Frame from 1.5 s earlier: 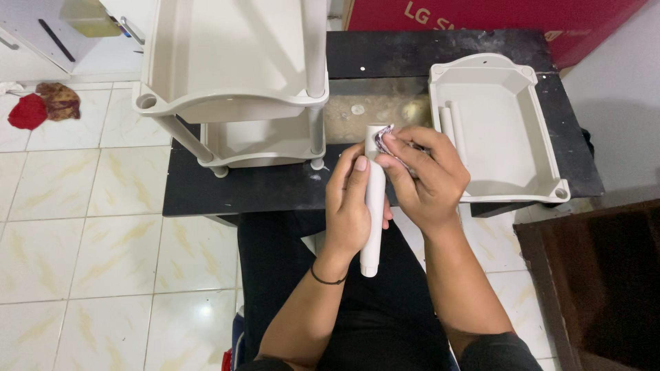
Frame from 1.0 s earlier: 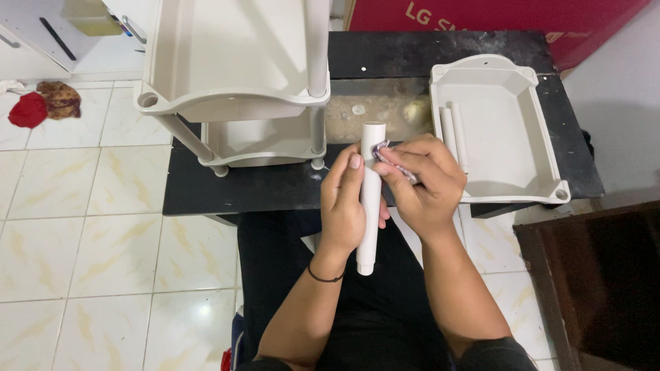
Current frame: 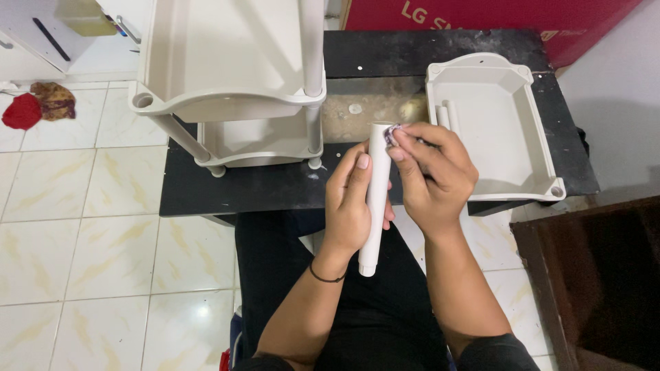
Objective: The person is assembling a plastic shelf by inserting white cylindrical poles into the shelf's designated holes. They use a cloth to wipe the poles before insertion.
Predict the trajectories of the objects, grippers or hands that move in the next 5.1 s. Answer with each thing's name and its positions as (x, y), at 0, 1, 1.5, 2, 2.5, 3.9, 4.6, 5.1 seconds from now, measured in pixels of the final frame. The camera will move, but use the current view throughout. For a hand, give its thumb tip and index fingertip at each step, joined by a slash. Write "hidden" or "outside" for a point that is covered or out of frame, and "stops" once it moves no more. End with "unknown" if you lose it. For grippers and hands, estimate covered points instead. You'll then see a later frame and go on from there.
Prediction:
small patterned cloth: (399, 143) (396, 157) (401, 143) (404, 144) (392, 152) (402, 153) (401, 163) (406, 156)
right hand: (392, 149)/(397, 137) (386, 158)/(389, 145) (394, 147)/(400, 134) (391, 145)/(401, 133) (387, 157)/(387, 142) (391, 151)/(397, 145) (386, 159)/(392, 150) (391, 155)/(396, 146)

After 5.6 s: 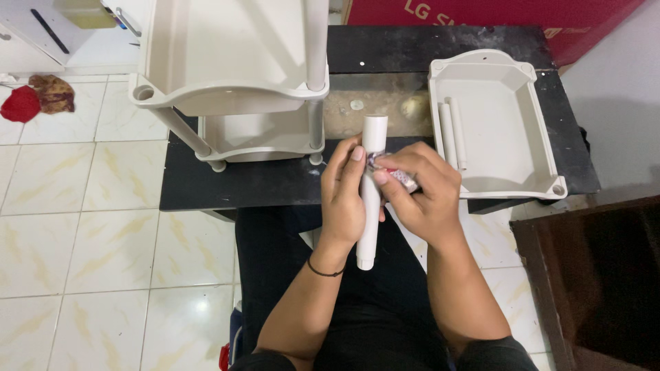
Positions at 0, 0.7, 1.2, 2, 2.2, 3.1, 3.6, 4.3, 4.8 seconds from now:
white plastic pole: (370, 193) (369, 192) (367, 190) (371, 192) (371, 191) (368, 190) (366, 190) (356, 181) (353, 179)
small patterned cloth: (394, 173) (396, 169) (390, 190) (394, 195) (398, 195) (397, 188) (390, 208) (385, 207) (385, 231)
left hand: (356, 148)/(380, 136) (355, 149)/(376, 136) (353, 147)/(373, 134) (357, 147)/(378, 137) (357, 147)/(378, 137) (352, 145)/(373, 137) (350, 143)/(365, 136) (334, 135)/(350, 132) (332, 134)/(346, 133)
right hand: (378, 168)/(384, 159) (379, 169)/(384, 160) (370, 193)/(374, 182) (373, 200)/(377, 187) (379, 203)/(380, 189) (380, 198)/(380, 184) (375, 218)/(374, 204) (369, 219)/(367, 208) (372, 242)/(367, 232)

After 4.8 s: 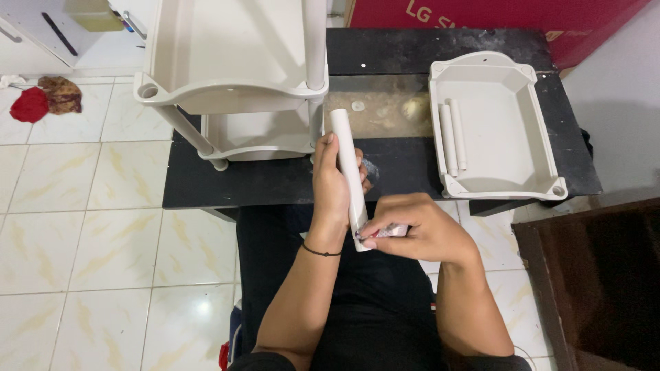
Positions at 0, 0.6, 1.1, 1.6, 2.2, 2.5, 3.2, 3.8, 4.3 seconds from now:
white plastic pole: (352, 180) (350, 180) (360, 181) (367, 188) (374, 198) (376, 200) (365, 194) (377, 198) (372, 198)
small patterned cloth: (383, 232) (383, 246) (386, 213) (415, 178) (409, 153) (415, 152) (391, 164) (413, 142) (399, 155)
left hand: (331, 136)/(345, 135) (328, 135)/(343, 132) (338, 135)/(363, 148) (352, 140)/(381, 134) (364, 149)/(388, 134) (369, 153)/(390, 129) (346, 146)/(372, 118) (361, 149)/(374, 110) (359, 149)/(374, 112)
right hand: (370, 243)/(364, 233) (375, 263)/(368, 253) (369, 221)/(367, 208) (393, 181)/(399, 167) (389, 150)/(396, 136) (396, 148)/(401, 136) (374, 163)/(378, 148) (393, 139)/(399, 126) (384, 156)/(391, 141)

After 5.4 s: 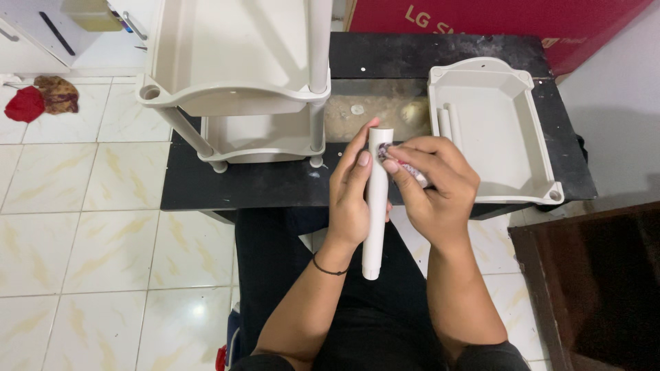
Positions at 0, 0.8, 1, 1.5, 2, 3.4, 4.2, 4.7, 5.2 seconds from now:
white plastic pole: (376, 203) (368, 197) (366, 193) (366, 193) (364, 191) (345, 184) (339, 177) (353, 185) (359, 190)
small patterned cloth: (402, 165) (392, 188) (388, 210) (391, 207) (386, 203) (374, 240) (365, 222) (371, 191) (374, 186)
left hand: (362, 152)/(376, 119) (353, 145)/(360, 116) (351, 145)/(356, 114) (349, 143)/(355, 114) (347, 141)/(350, 112) (323, 135)/(327, 117) (319, 134)/(324, 116) (334, 135)/(346, 113) (348, 138)/(353, 121)
right hand: (387, 162)/(394, 150) (376, 193)/(377, 178) (370, 213)/(368, 198) (377, 211)/(372, 198) (370, 209)/(369, 195) (361, 248)/(353, 237) (356, 223)/(347, 214) (361, 192)/(359, 178) (360, 188)/(364, 170)

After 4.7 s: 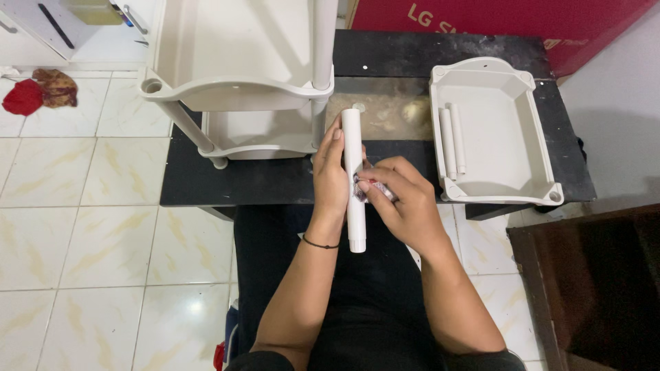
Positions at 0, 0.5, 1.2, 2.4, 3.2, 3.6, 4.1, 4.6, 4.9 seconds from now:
white plastic pole: (355, 180) (361, 186) (367, 193) (373, 194) stops
small patterned cloth: (373, 187) (377, 182) (389, 162) (399, 134) (400, 134) (404, 137) (397, 144) (388, 152) (389, 151)
left hand: (337, 129)/(349, 108) (351, 133)/(356, 116) (364, 138)/(375, 122) (375, 143)/(386, 125) (376, 149)/(387, 131) (380, 149)/(390, 131) (373, 144)/(390, 125) (361, 139)/(385, 126) (371, 143)/(388, 128)
right hand: (363, 187)/(361, 173) (363, 183)/(367, 165) (379, 163)/(383, 148) (399, 143)/(396, 125) (400, 145)/(399, 125) (403, 146)/(402, 128) (399, 155)/(396, 136) (388, 158)/(385, 142) (391, 157)/(390, 140)

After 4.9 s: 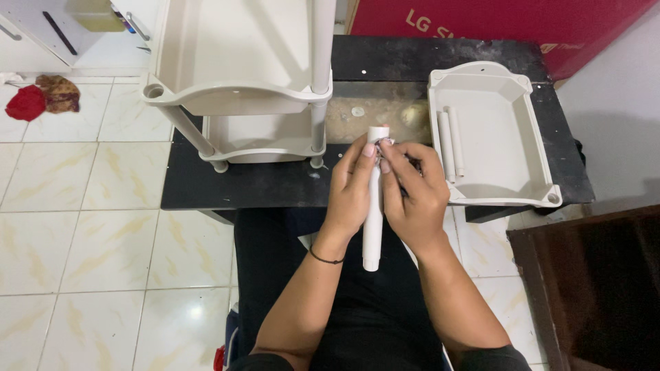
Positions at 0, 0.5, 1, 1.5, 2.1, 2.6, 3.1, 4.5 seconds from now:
white plastic pole: (374, 198) (369, 193) (373, 197) (373, 196) (369, 199) (371, 202) (360, 192) (315, 183)
small patterned cloth: (387, 154) (379, 158) (389, 160) (392, 160) (376, 165) (384, 158) (367, 177) (375, 184)
left hand: (369, 146)/(385, 131) (355, 142)/(380, 131) (358, 145)/(383, 133) (356, 144)/(381, 132) (355, 144)/(381, 133) (357, 149)/(386, 140) (339, 135)/(368, 131) (283, 131)/(306, 127)
right hand: (388, 160)/(387, 143) (381, 165)/(379, 146) (388, 161)/(387, 141) (387, 159)/(387, 142) (378, 172)/(374, 154) (385, 162)/(384, 143) (367, 189)/(362, 169) (370, 181)/(365, 173)

